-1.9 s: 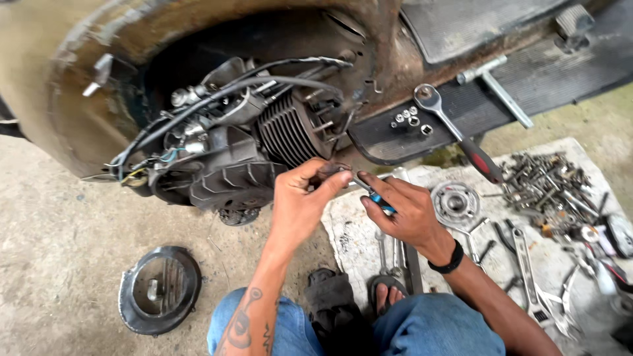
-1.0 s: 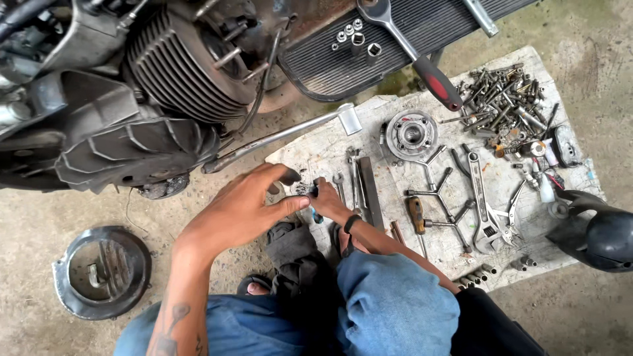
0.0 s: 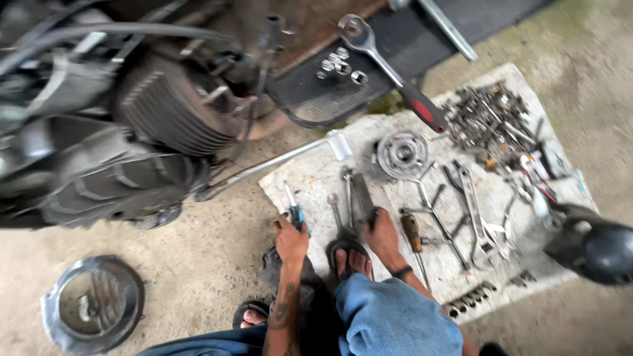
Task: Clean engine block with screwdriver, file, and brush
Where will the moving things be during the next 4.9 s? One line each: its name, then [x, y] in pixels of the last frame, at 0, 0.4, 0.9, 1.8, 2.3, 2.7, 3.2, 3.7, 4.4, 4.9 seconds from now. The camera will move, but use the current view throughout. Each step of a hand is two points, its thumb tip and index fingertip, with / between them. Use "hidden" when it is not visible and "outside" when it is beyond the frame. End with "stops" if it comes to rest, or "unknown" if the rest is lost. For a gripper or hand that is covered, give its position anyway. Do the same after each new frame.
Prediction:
long flat wire brush: [366, 205] [305, 228] [169, 154] [97, 68] [106, 70] [220, 116] [217, 66] [226, 107] [343, 142] [188, 142]
left hand: [304, 222]/[281, 215] [301, 197]/[298, 198] [216, 147]/[140, 62] [226, 149]/[156, 76] [228, 147]/[160, 75] [224, 144]/[152, 69] [232, 148]/[160, 75] [227, 146]/[152, 76] [240, 129]/[223, 93] [201, 114]/[203, 100]
right hand: [363, 223]/[374, 211] [341, 229]/[348, 188] [268, 157]/[252, 125] [260, 148]/[246, 118] [263, 155]/[250, 124] [286, 182]/[273, 152] [272, 146]/[253, 117] [266, 159]/[256, 139] [323, 185]/[312, 154] [254, 164]/[248, 130]

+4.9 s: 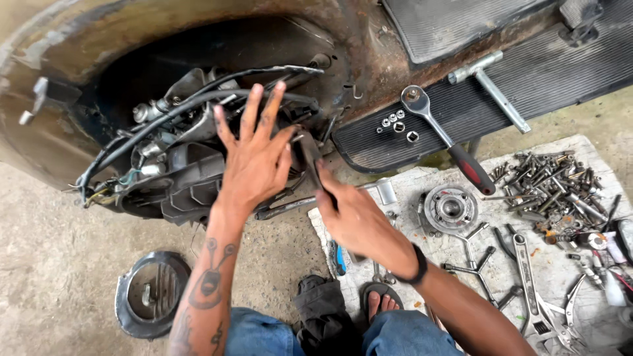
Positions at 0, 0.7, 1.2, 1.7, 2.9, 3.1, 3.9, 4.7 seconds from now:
long flat wire brush: [318, 178] [312, 177] [311, 162] [308, 149] [313, 172] [320, 188] [309, 154] [308, 158]
left hand: [289, 151]/[293, 141] [292, 162]/[274, 111] unknown
right hand: [322, 196]/[320, 167] [328, 209]/[322, 183] [325, 195]/[315, 168] [325, 181]/[311, 154] [325, 211]/[317, 185] [332, 214]/[324, 187] [318, 194]/[310, 165] [320, 206]/[313, 174]

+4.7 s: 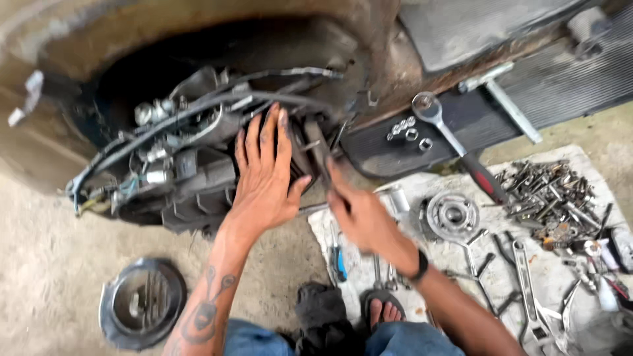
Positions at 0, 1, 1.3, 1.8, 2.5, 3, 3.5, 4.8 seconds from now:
blue and black screwdriver: [337, 257] [337, 257] [339, 253] [367, 247] [334, 187] [333, 181] [332, 178] [340, 163]
long flat wire brush: [325, 163] [399, 150] [403, 157] stops
left hand: [311, 179]/[284, 116] [319, 172]/[301, 119] [316, 174]/[297, 116] [314, 178]/[301, 119] [314, 175]/[301, 120] [314, 178]/[300, 120] [317, 176]/[295, 125] [314, 174]/[277, 110]
right hand: [335, 213]/[327, 179] [392, 175]/[398, 150] [330, 266]/[344, 252] [373, 265]/[372, 274] [331, 198]/[324, 164] [334, 196]/[322, 169] [334, 190]/[324, 161] [335, 165]/[322, 155]

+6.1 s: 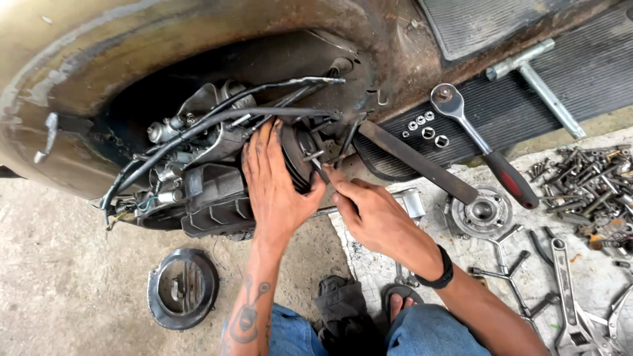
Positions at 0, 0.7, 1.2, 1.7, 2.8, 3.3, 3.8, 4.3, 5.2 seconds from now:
blue and black screwdriver: [335, 190] [335, 182] [335, 178] [337, 174] [340, 176] [339, 174] [343, 175] [341, 174] [343, 155]
left hand: [319, 176]/[281, 124] [317, 166]/[273, 119] [318, 162]/[273, 118] [323, 159]/[278, 117] [315, 159]/[278, 119] stops
right hand: [326, 188]/[318, 183] [333, 189]/[324, 184] [333, 187]/[320, 173] [335, 183]/[325, 184] [334, 179]/[319, 166] [333, 176]/[325, 158] [341, 183]/[329, 163] [339, 175]/[322, 162] [345, 163]/[331, 151]

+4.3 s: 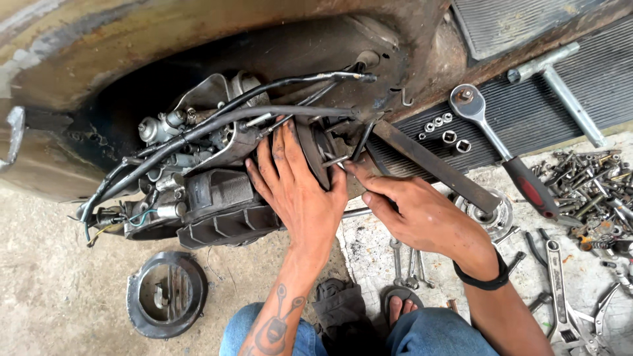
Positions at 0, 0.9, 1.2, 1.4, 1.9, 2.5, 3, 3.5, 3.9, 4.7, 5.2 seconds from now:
blue and black screwdriver: [364, 186] [364, 163] [364, 159] [384, 180] [385, 193] [369, 178] [361, 165] [362, 169] [356, 176] [384, 171] [383, 196]
right hand: [364, 188]/[341, 170] [369, 173]/[349, 158] [364, 163]/[346, 149] [359, 162]/[342, 161] [352, 165]/[343, 191] [341, 157]/[333, 175] [342, 143]/[334, 158] [337, 149]/[330, 166] [333, 154]/[323, 169] [358, 164]/[344, 157] [366, 198]/[362, 172]

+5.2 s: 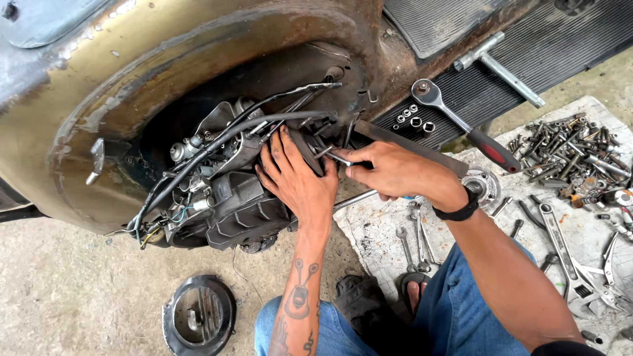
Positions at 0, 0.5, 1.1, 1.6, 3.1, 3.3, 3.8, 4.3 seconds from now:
blue and black screwdriver: [364, 170] [363, 168] [359, 166] hidden [356, 157] [355, 159] [356, 159] [358, 187]
left hand: [323, 162]/[283, 129] [320, 159]/[280, 132] [318, 158]/[279, 132] [319, 161]/[278, 132] [320, 158]/[281, 131] [321, 161]/[281, 133] [320, 163]/[281, 134] [315, 179]/[287, 135]

